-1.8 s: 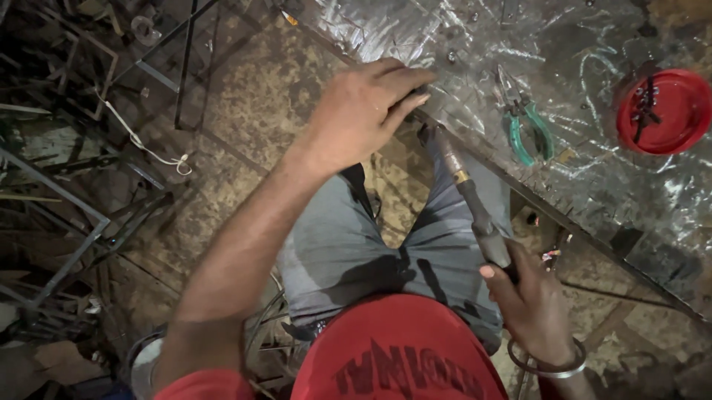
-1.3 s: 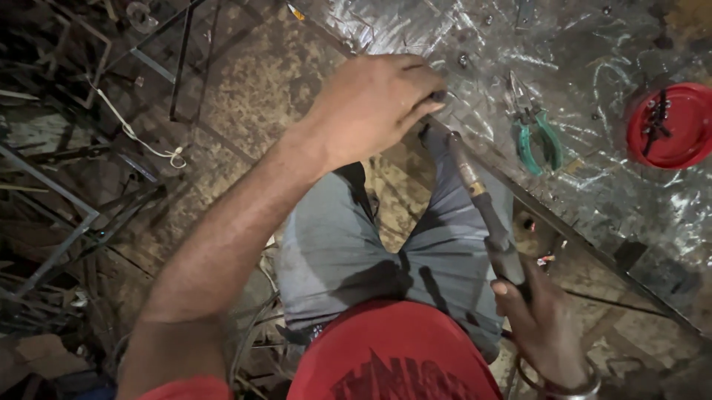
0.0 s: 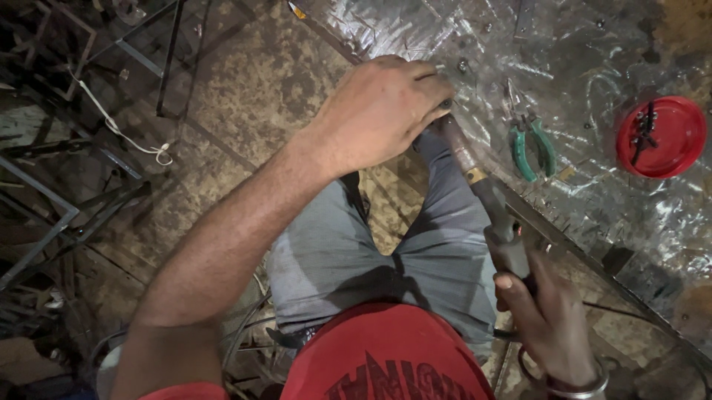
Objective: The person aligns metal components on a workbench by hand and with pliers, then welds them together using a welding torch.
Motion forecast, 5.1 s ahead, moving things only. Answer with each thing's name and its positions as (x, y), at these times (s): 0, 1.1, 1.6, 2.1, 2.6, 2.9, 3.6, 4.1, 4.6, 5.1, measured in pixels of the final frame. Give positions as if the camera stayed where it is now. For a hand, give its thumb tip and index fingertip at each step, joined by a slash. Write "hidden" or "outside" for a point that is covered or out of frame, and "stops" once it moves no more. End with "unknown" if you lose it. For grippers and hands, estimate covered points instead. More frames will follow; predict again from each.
welding torch: (492, 206) (491, 203) (503, 207) (491, 213) (515, 201) (511, 204) (471, 205) stops
left hand: (444, 119)/(445, 92) (436, 120)/(434, 105) (445, 118)/(449, 91) stops
right hand: (502, 275)/(512, 251) (498, 267)/(501, 248) (503, 278)/(512, 248) (495, 281)/(516, 243) (523, 273)/(522, 270) (518, 277)/(519, 278) (477, 266)/(502, 245) stops

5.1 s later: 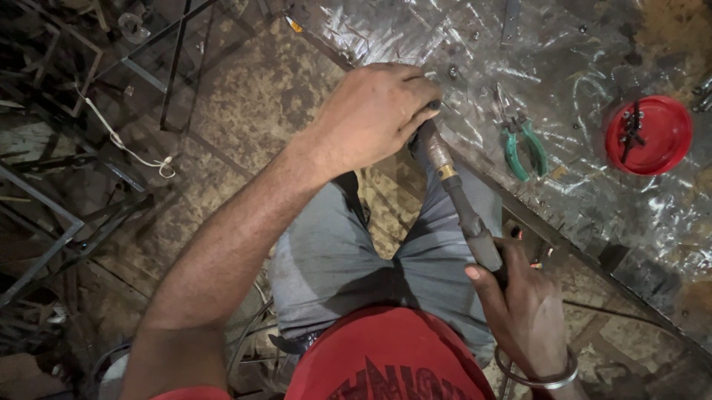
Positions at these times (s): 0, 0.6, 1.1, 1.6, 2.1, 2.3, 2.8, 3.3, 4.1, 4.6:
welding torch: (463, 207) (460, 220) (456, 230) (456, 230) (465, 230) (461, 230) (504, 185) (474, 179) (486, 184) (496, 186)
thin metal rod with nut on its end: hidden hidden hidden hidden (395, 118) (396, 114) (398, 107) (401, 105) (406, 95) (398, 93)
left hand: (436, 118)/(433, 95) (434, 116)/(439, 90) (432, 116)/(430, 100) (431, 113)/(428, 100) (419, 110)/(424, 71) (438, 117)/(448, 89) (428, 116)/(425, 96) (428, 109)/(421, 96) (436, 113)/(419, 85) (429, 112)/(411, 94)
right hand: (469, 265)/(496, 250) (473, 282)/(492, 250) (470, 288)/(489, 253) (468, 288)/(488, 254) (473, 286)/(495, 256) (471, 287)/(492, 256) (497, 256)/(517, 239) (476, 246)/(505, 224) (485, 244)/(502, 224) (489, 246)/(502, 244)

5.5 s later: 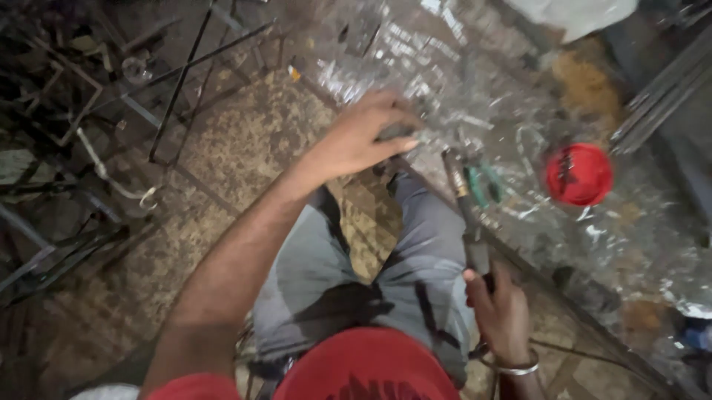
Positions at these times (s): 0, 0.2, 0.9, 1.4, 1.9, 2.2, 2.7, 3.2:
welding torch: (468, 218) (471, 229) (467, 231) (475, 234) (497, 201) (505, 192) (496, 194) (495, 194)
thin metal rod with nut on its end: (389, 133) (393, 135) (405, 142) (396, 151) (387, 160) (382, 165) stops
left hand: (412, 147)/(411, 130) (416, 149)/(422, 129) (425, 153)/(424, 142) (419, 146)/(413, 139) (476, 294)/(470, 276) (485, 306)/(489, 286) (479, 302)/(482, 280) (479, 304)/(476, 283)
right hand: (467, 273)/(478, 272) (469, 273)/(479, 267) (466, 273)/(480, 256) (474, 274)/(488, 256) (515, 251)/(513, 267) (526, 243)/(526, 261) (513, 235)/(510, 249) (517, 238)/(516, 256)

